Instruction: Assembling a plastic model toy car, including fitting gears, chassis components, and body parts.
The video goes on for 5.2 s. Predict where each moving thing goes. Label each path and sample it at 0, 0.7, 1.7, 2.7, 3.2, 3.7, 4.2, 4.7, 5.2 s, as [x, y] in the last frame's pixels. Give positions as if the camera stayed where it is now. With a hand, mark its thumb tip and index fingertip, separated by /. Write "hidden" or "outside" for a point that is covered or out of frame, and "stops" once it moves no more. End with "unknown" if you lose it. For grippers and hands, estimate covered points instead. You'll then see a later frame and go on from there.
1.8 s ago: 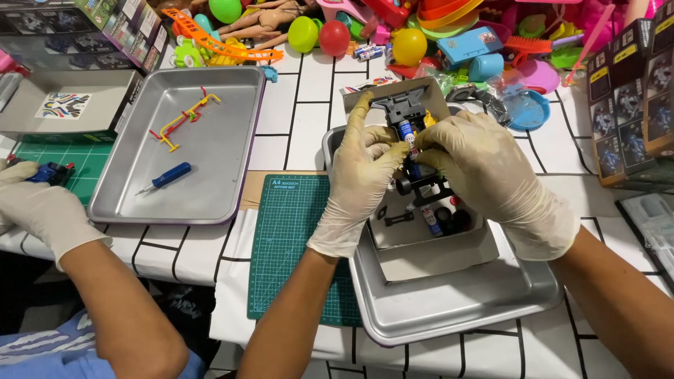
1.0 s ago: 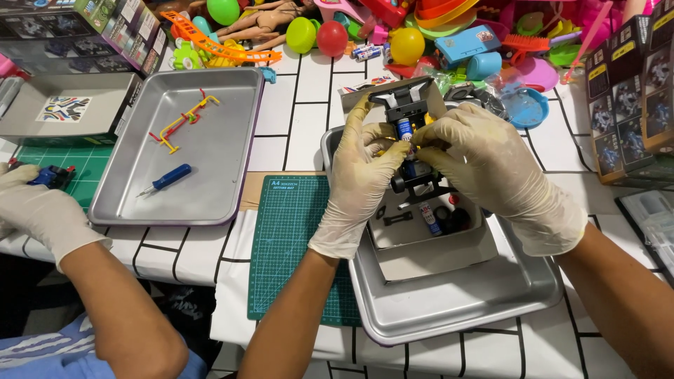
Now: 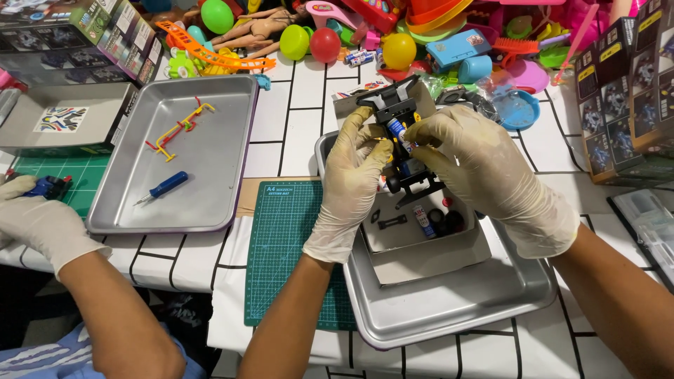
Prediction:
black toy car chassis: [402, 143] [402, 145] [381, 139] [376, 141] [399, 151] [397, 149] [396, 148] [398, 148] [400, 142]
blue and white AA battery: [401, 136] [399, 137] [375, 134] [367, 137] [392, 145] stops
blue and white AA battery: [423, 221] [423, 221] [423, 221] [453, 135] [430, 138] [408, 140] [404, 147] [404, 146] [406, 141]
left hand: [387, 139]/[370, 106] [388, 139]/[370, 106] [376, 133]/[355, 107] [370, 132]/[353, 112] [397, 145]/[376, 114] [396, 144]/[373, 113] [396, 145]/[373, 110] [393, 147]/[379, 122] [410, 158]/[375, 108]
right hand: [414, 146]/[420, 137] [405, 149]/[413, 142] [422, 166]/[431, 158] [452, 139]/[448, 115] [415, 153]/[431, 133] [403, 146]/[420, 132] [406, 138]/[409, 127] [406, 148]/[426, 101] [410, 147]/[416, 111]

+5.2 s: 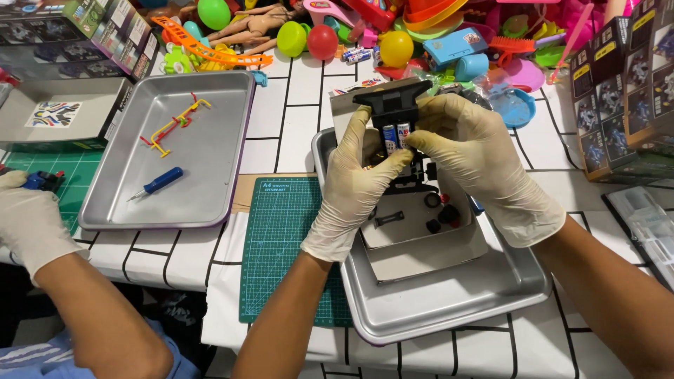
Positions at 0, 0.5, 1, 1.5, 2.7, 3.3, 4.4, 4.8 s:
black toy car chassis: [398, 137] [409, 142] stops
blue and white AA battery: [391, 139] [402, 150] [403, 151] [403, 150] [405, 152] [406, 150] [405, 149] [401, 146]
blue and white AA battery: [404, 136] [417, 150] [416, 152] [417, 150] [420, 152] [419, 151] [420, 150] [416, 146]
left hand: [408, 153]/[374, 103] [413, 162]/[391, 121] [412, 158]/[394, 119] [412, 159]/[395, 117] [410, 161]/[397, 121] [414, 161]/[398, 118] [412, 160]/[396, 120] [410, 155]/[390, 114]
right hand: [408, 142]/[414, 106] [418, 136]/[416, 118] [404, 139]/[412, 117] [399, 134]/[406, 120] [398, 138]/[409, 122] [406, 135]/[416, 118] [410, 133]/[420, 114] [424, 122]/[421, 108]

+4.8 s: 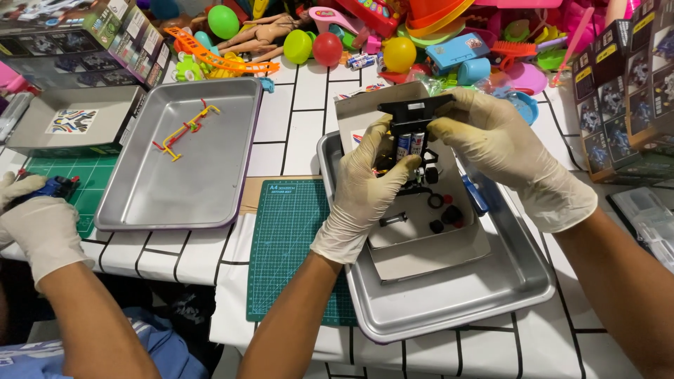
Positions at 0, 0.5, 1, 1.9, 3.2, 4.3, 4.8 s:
black toy car chassis: [410, 141] [403, 140] [388, 133] [389, 146] [372, 133] [393, 137] [385, 134]
blue and white AA battery: [402, 146] [395, 143] [382, 134] [382, 137] [363, 129] [397, 141] [410, 132]
blue and white AA battery: [416, 145] [409, 139] [395, 130] [395, 137] hidden [396, 228] [396, 228]
left hand: [411, 154]/[391, 115] [412, 153]/[389, 120] [404, 135]/[379, 109] [390, 133]/[388, 111] [362, 127]/[356, 120] [391, 129]/[386, 121] [374, 124]/[369, 122]
right hand: [424, 122]/[421, 109] [406, 146]/[410, 128] [416, 134]/[421, 108] [399, 156]/[401, 139] [430, 165]/[423, 159] [403, 147]/[410, 137] [420, 144]/[424, 132]

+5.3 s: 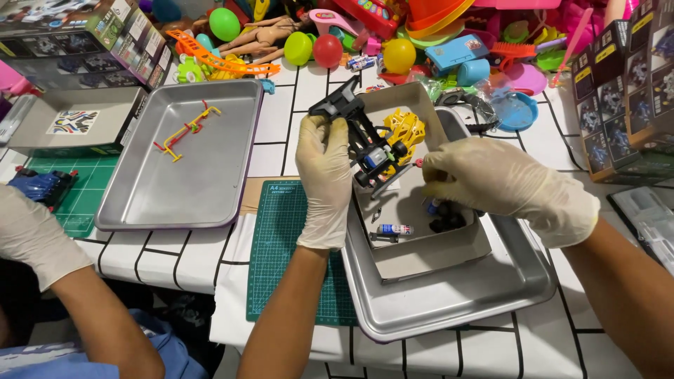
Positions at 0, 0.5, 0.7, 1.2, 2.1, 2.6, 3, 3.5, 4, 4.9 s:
black toy car chassis: [361, 137] [406, 162] [406, 166] [402, 171] [404, 177] [405, 176] [403, 176] [403, 175] [402, 174] [406, 178]
left hand: [340, 121]/[339, 119] [396, 139]/[391, 137] [395, 140]/[392, 139] [394, 143]/[385, 108] [397, 145]/[395, 122] [391, 141]/[391, 121] [390, 140]/[390, 122] [390, 141]/[390, 121] [389, 139]/[385, 119] [401, 148]/[397, 118]
right hand: [425, 191]/[436, 186] [410, 142]/[428, 125] [408, 134]/[421, 124] [407, 152]/[415, 133] [422, 146]/[421, 134] [431, 155]/[405, 152] [431, 151]/[411, 148] [431, 153]/[405, 146] [434, 154]/[411, 147] [403, 150]/[418, 137]

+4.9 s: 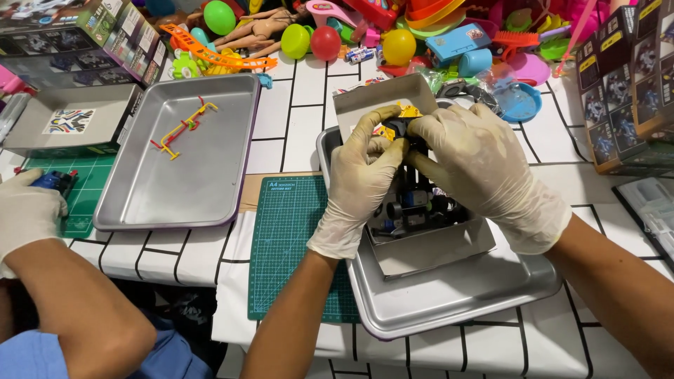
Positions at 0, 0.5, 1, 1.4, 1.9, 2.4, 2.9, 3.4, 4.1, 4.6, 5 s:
black toy car chassis: [409, 174] [415, 171] [413, 157] [402, 161] [406, 165] [408, 172] [407, 174] [403, 164] [364, 139] [343, 135] [345, 135]
left hand: [403, 143]/[399, 112] [404, 145]/[401, 110] [399, 139]/[387, 99] [388, 132]/[376, 90] [396, 135]/[403, 118] [405, 148]/[409, 125] [392, 157]/[398, 130] [388, 146]/[387, 120] [349, 125]/[330, 115] [326, 123]/[307, 117] [329, 121]/[311, 113]
right hand: [405, 145]/[420, 131] [420, 131]/[428, 138] [411, 142]/[424, 113] [423, 132]/[429, 106] [417, 143]/[425, 118] [427, 144]/[431, 132] [414, 144]/[411, 124] [436, 126]/[435, 112] [438, 170]/[436, 159] [451, 219]/[456, 203] [454, 191]/[452, 181]

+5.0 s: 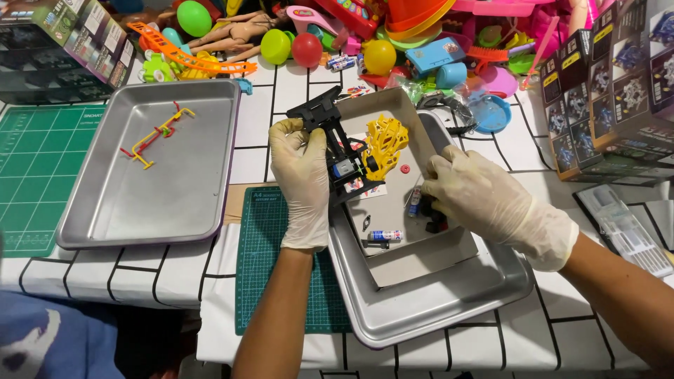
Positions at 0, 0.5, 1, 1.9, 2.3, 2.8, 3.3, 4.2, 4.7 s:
black toy car chassis: [335, 147] [338, 146] [325, 144] [326, 148] [330, 153] [335, 150] [353, 153] [371, 161] [381, 147]
small black plastic clip: [376, 244] [376, 244] [376, 244] hidden hidden hidden [403, 158] [377, 147] [387, 130]
left hand: [319, 133]/[301, 125] [323, 130]/[305, 123] [309, 131]/[291, 124] [312, 131]/[304, 120] [312, 130]/[313, 129] [320, 126]/[321, 125] [336, 128]/[337, 115] [361, 134]/[359, 115] [370, 137]/[371, 117]
right hand: [437, 200]/[435, 191] [436, 222]/[433, 211] [380, 238]/[372, 231] [385, 223]/[379, 214] [382, 237]/[374, 217] [378, 236]/[363, 229] [402, 173]/[395, 148] [386, 153]/[387, 143] [396, 139]/[400, 127]

